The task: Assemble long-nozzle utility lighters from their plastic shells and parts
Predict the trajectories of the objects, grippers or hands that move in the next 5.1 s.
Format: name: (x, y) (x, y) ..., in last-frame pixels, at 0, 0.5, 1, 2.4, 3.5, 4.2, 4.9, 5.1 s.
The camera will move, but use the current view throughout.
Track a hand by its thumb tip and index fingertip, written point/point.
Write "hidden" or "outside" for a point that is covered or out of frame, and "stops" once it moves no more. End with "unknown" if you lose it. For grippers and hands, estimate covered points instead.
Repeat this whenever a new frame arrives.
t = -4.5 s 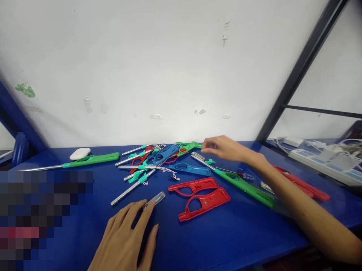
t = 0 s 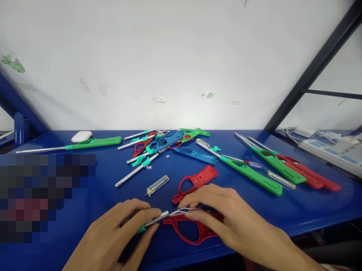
metal nozzle with teal collar and wires: (144, 227) (143, 219) (142, 219) (144, 220) (136, 229) (137, 227) stops
right hand: (188, 219)/(178, 209) (194, 214)/(179, 212) (197, 214)/(179, 213) (204, 224)/(195, 209) (210, 227)/(203, 224) (211, 223)/(201, 223) (209, 225)/(201, 226) (210, 226)/(199, 225)

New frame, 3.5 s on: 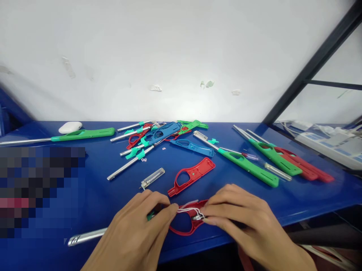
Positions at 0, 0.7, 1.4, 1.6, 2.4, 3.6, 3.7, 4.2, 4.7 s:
left hand: (160, 212)/(178, 215) (161, 210)/(175, 215) (161, 210)/(177, 212) (159, 211)/(175, 217) (154, 214)/(179, 209) (157, 214)/(180, 188) stops
right hand: (206, 220)/(199, 217) (206, 216)/(197, 216) (205, 218)/(197, 219) (205, 219)/(194, 218) (209, 181)/(199, 179) (159, 131)/(158, 126) (165, 130)/(163, 125) (173, 135)/(173, 131) (176, 134)/(175, 130)

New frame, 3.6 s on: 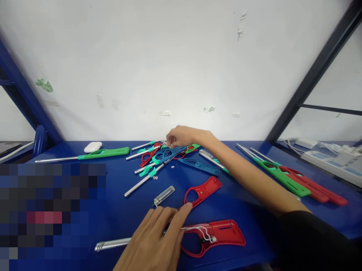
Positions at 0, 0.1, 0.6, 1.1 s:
left hand: (171, 231)/(192, 205) (173, 230)/(192, 205) (174, 229)/(191, 207) (177, 226)/(191, 207)
right hand: (169, 150)/(168, 145) (174, 149)/(173, 144) (181, 153)/(181, 149) (184, 152)/(183, 149)

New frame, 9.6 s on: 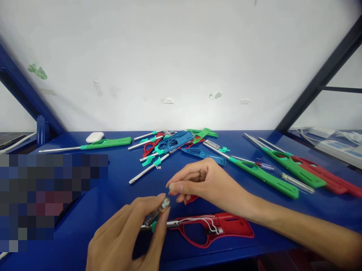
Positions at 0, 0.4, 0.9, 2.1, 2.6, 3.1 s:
small metal clip: (168, 187) hidden hidden (176, 197) (173, 200) (172, 195)
right hand: (168, 190)/(168, 190) (165, 195)/(177, 195) (167, 189)/(176, 207) (170, 182)/(185, 204) (168, 187)/(183, 209) (168, 179)/(185, 199)

